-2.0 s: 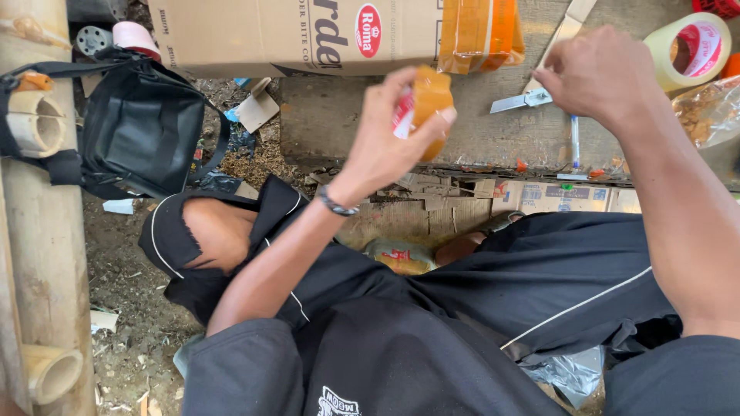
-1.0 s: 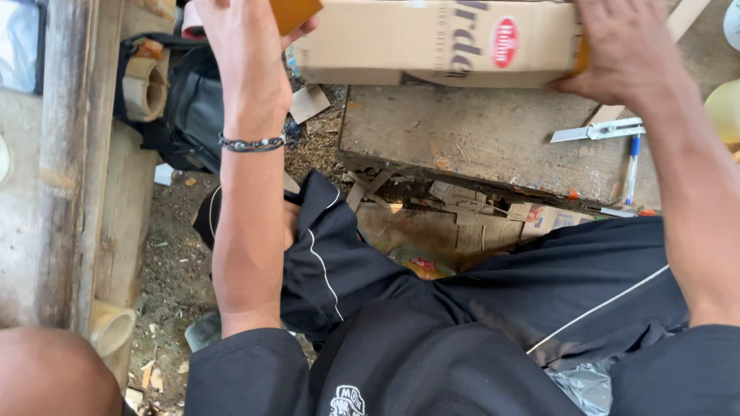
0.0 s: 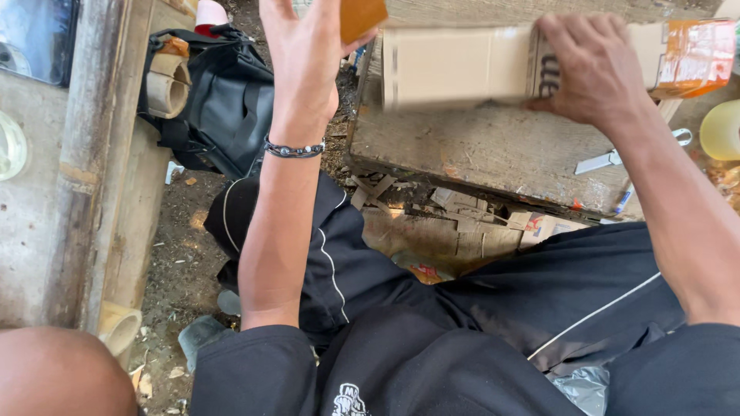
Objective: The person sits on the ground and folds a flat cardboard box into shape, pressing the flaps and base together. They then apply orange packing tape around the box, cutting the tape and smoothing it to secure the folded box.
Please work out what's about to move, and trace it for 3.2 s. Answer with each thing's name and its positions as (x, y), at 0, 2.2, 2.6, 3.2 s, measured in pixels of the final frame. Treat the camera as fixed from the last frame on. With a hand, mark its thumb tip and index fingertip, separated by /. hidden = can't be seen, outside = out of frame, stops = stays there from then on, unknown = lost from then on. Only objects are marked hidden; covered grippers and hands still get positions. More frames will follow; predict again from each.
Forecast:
long printed cardboard box: (549, 62) (540, 89) stops
orange packing tape roll: (361, 18) (438, 163) stops
right hand: (523, 116)/(538, 33) (414, 164)/(434, 155) (410, 163)/(430, 152) (407, 164)/(427, 154)

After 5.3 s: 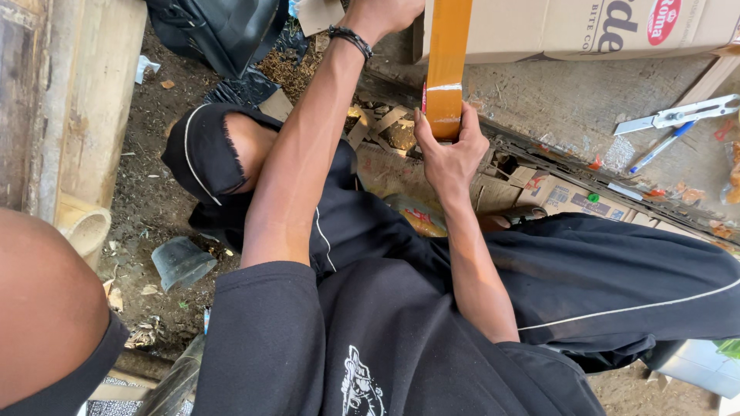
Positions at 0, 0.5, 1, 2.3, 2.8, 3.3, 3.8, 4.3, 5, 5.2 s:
long printed cardboard box: hidden hidden (609, 5) hidden hidden outside outside outside outside outside
orange packing tape roll: (443, 113) (443, 112) (459, 92) (466, 39) (451, 59) (446, 61) (442, 69) (490, 3) outside outside
right hand: (419, 112)/(441, 102) (420, 105)/(440, 100) (428, 94)/(459, 73) (447, 47)/(473, 34) (435, 69)/(456, 58) (428, 65)/(451, 54) (412, 84)/(439, 74) (462, 33)/outside outside outside

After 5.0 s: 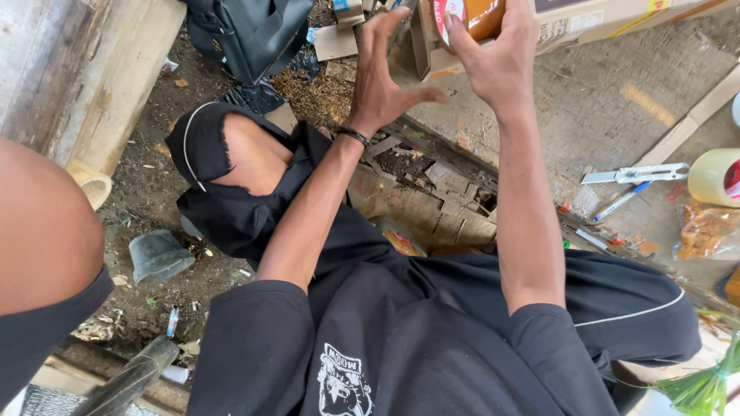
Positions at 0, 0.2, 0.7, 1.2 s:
left hand: (450, 92)/(403, 11) (460, 90)/(412, 2) (453, 73)/(431, 37) (442, 55)/(436, 39)

